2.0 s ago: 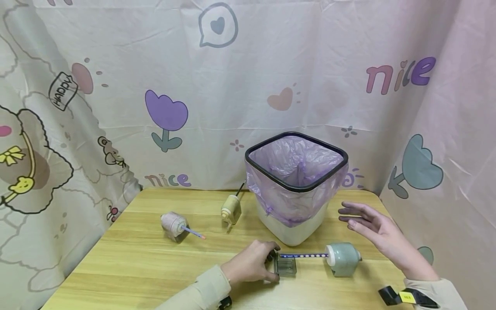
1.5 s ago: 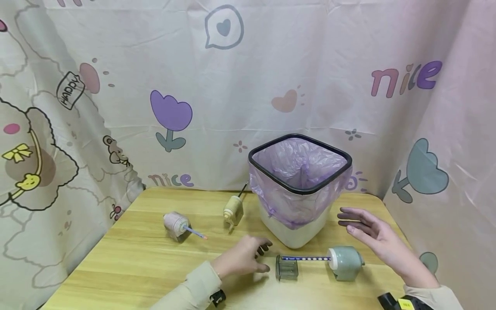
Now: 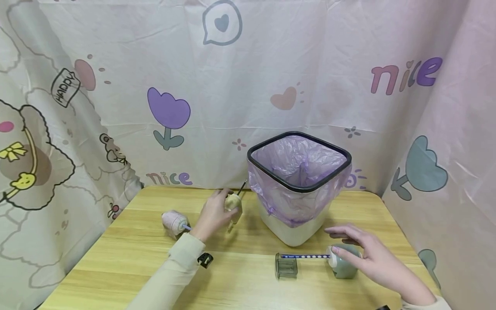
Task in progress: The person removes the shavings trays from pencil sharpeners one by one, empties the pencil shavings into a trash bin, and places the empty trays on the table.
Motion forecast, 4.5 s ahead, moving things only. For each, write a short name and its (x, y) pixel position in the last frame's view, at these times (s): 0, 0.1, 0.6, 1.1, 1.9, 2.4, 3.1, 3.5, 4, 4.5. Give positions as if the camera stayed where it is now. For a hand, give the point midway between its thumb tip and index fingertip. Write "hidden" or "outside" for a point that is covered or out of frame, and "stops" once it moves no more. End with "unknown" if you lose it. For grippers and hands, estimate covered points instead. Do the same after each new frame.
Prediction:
yellow pencil sharpener with pencil: (233, 205) (233, 205) (233, 205) (236, 205) (235, 203) (231, 204) (223, 203) (218, 203) (212, 204) (209, 206)
translucent yellow shavings tray: hidden hidden hidden hidden hidden (236, 214) (234, 208) (231, 206) (228, 208) (228, 209)
left hand: (230, 202) (230, 202) (229, 202) (230, 202) (228, 208) (224, 211) (217, 208) (214, 204) (209, 204) (209, 208)
right hand: (326, 243) (325, 245) (320, 261) (321, 269) (318, 269) (317, 269) (314, 269) (312, 269) (308, 269) (304, 267)

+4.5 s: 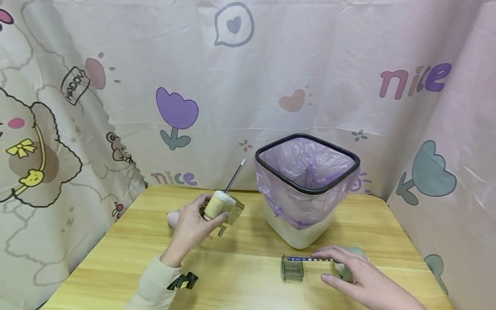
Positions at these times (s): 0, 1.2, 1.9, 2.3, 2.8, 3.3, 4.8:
yellow pencil sharpener with pencil: (220, 206) (254, 232) (274, 244) (277, 247) (280, 249) stops
translucent yellow shavings tray: (236, 210) (266, 247) (283, 261) (284, 264) (286, 267) stops
left hand: (217, 208) (253, 237) (270, 249) (274, 251) stops
right hand: (313, 269) (302, 265) (294, 254) (286, 258) (284, 261) stops

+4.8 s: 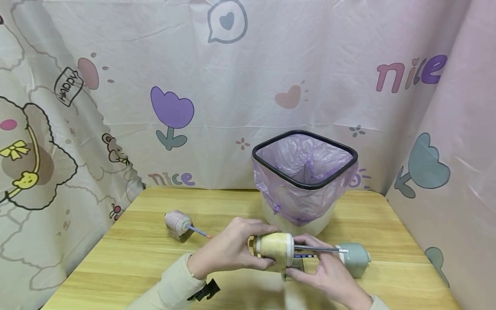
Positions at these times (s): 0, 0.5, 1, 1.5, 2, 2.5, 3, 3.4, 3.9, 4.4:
yellow pencil sharpener with pencil: (275, 248) (275, 250) (275, 250) (274, 251) (273, 251) (272, 251) (270, 250) (271, 250) (256, 241) (247, 236)
translucent yellow shavings tray: (283, 267) (283, 268) (282, 268) (282, 269) (282, 269) (281, 269) (281, 268) (285, 266) (290, 254) (295, 255)
left hand: (273, 252) (274, 253) (273, 254) (272, 254) (272, 256) (271, 257) (269, 256) (269, 255) (255, 245) (245, 238)
right hand: (281, 260) (281, 261) (281, 261) (281, 262) (282, 262) (281, 262) (282, 263) (284, 263) (293, 260) (300, 259)

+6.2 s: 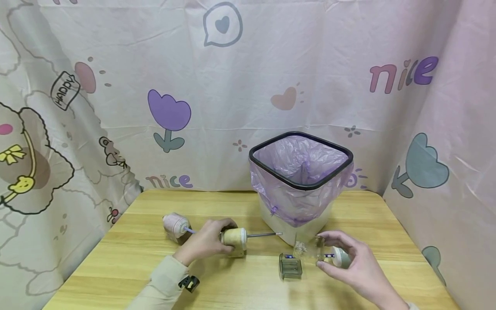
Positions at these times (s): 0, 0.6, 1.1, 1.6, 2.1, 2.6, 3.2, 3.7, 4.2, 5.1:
translucent yellow shavings tray: (309, 247) (314, 245) (317, 239) (330, 227) (346, 205) (352, 184) (342, 159) (334, 150) (326, 150) (325, 151)
left hand: (230, 244) (232, 243) (233, 237) (233, 208) (238, 187) (247, 176) (254, 173) (254, 169) (254, 167) (250, 158)
right hand: (313, 253) (317, 249) (322, 244) (337, 231) (354, 212) (360, 188) (349, 161) (341, 152) (331, 151) (326, 154)

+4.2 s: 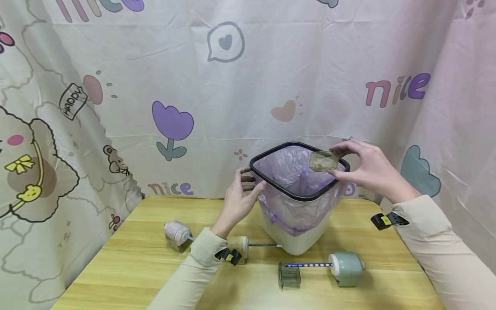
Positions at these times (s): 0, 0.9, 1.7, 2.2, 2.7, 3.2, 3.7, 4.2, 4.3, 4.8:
translucent yellow shavings tray: (324, 161) (323, 162) (321, 165) (317, 164) (315, 165) (313, 167) (310, 164) (311, 164) (313, 165) (316, 166)
right hand: (328, 162) (324, 164) (320, 165) (316, 164) (314, 160) (315, 164) (310, 166) (310, 165) (311, 164) (316, 167)

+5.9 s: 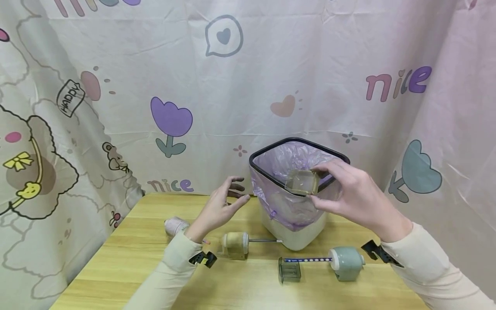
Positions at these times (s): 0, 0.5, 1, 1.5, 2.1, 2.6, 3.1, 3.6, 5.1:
translucent yellow shavings tray: (301, 182) (291, 200) (276, 226) (259, 256) (246, 272) stops
left hand: (242, 189) (236, 194) (228, 198) (219, 203) (210, 209) (187, 213) (176, 214) (170, 221) (171, 236)
right hand: (309, 186) (300, 205) (282, 233) (260, 262) (248, 279) (243, 284) (246, 283) (247, 281) (258, 283)

